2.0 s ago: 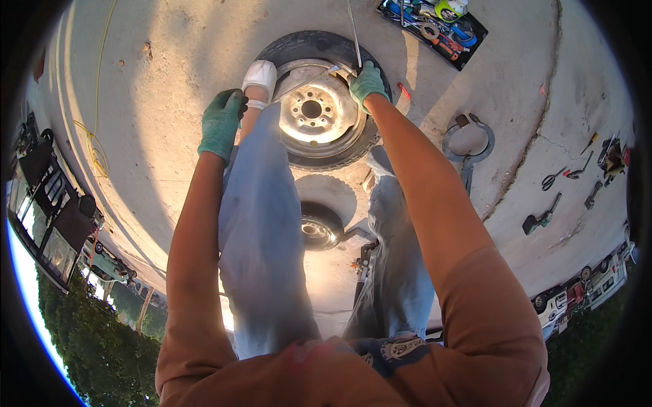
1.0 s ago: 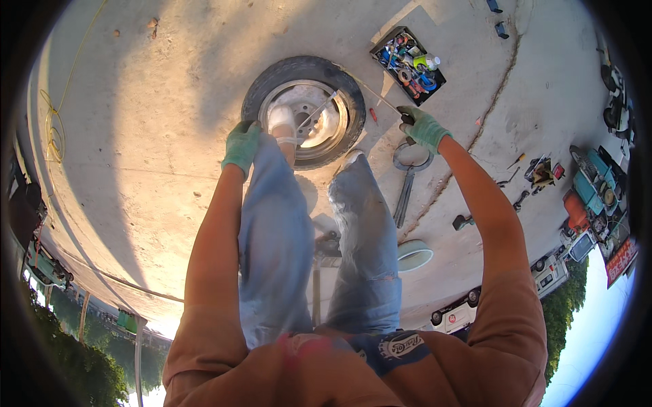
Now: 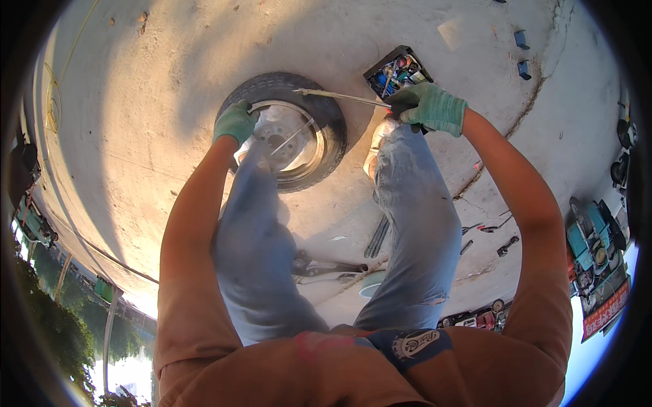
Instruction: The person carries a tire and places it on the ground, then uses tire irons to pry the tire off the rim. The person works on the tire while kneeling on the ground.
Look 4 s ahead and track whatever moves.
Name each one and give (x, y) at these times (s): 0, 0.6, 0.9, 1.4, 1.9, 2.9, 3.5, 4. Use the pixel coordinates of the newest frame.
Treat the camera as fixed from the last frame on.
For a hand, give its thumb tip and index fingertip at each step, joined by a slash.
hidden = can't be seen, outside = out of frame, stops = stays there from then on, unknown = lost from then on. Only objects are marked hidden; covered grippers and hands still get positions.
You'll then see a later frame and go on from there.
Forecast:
long steel tire iron with green and black handle: (357, 99) (347, 51) (335, 46) (322, 55) (318, 64) (308, 64) (328, 73) (323, 72)
left hand: (258, 113)/(250, 106) (276, 97)/(279, 66) (279, 97)/(280, 68) (279, 95)/(282, 71) (281, 96)/(287, 71) (289, 96)/(299, 75) (317, 72)/(320, 55) (333, 53)/(330, 70)
right hand: (402, 119)/(392, 108) (380, 32)/(372, 31) (359, 21)/(355, 22) (342, 28)/(340, 32) (342, 39)/(340, 41) (327, 38)/(328, 40) (355, 50)/(355, 51) (321, 68)/(325, 66)

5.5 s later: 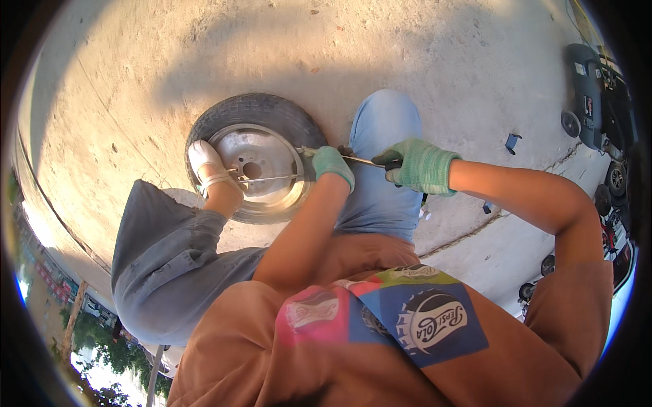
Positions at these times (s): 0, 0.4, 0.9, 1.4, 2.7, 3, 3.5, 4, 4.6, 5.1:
long steel tire iron with green and black handle: (357, 160) (354, 164) (341, 179) (353, 128) (292, 195) (270, 196) (235, 170) (236, 146) (227, 149) (243, 112)
left hand: (336, 146)/(338, 148) (340, 164)/(330, 162) (322, 158)/(324, 161) (324, 136)/(328, 137) (307, 166)/(307, 172) (269, 180)/(266, 175) (182, 158)/(194, 167) (172, 148)/(180, 148) (180, 143)/(187, 146) (197, 135)/(202, 131)
right hand: (392, 174)/(377, 161) (395, 162)/(380, 154) (375, 198)/(357, 177) (390, 113)/(373, 114) (264, 232)/(268, 224) (240, 227)/(246, 219) (191, 167)/(200, 163) (196, 138)/(205, 144) (194, 159)/(202, 151) (205, 102)/(202, 86)

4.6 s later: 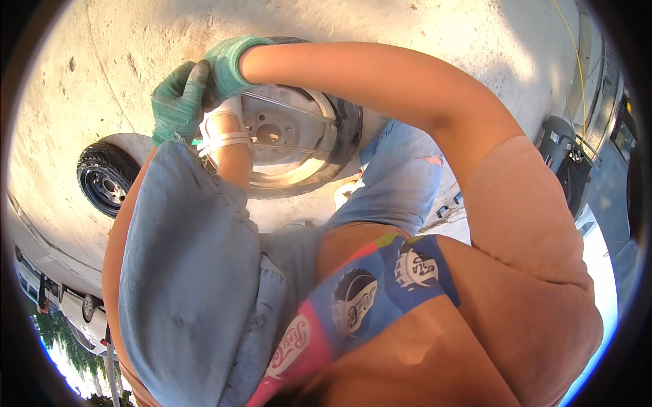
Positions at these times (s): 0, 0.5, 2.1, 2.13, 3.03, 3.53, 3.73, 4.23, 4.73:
long steel tire iron with green and black handle: (267, 100) (287, 61) (439, 83) (439, 78) (413, 61) (415, 53) (418, 59) (417, 57) (401, 68)
left hand: (203, 70)/(209, 78) (226, 68)/(230, 64) (296, 80)/(313, 46) (297, 80)/(312, 47) (301, 81)/(313, 55) (301, 86)/(314, 55) (303, 89)/(316, 55) (318, 81)/(329, 56) (388, 74)/(378, 82)
right hand: (209, 100)/(217, 91) (242, 29)/(245, 7) (491, 97)/(463, 84) (491, 94)/(463, 80) (453, 62)/(445, 71) (451, 52)/(428, 55) (456, 57)/(435, 61) (446, 53)/(427, 59) (448, 53)/(428, 59)

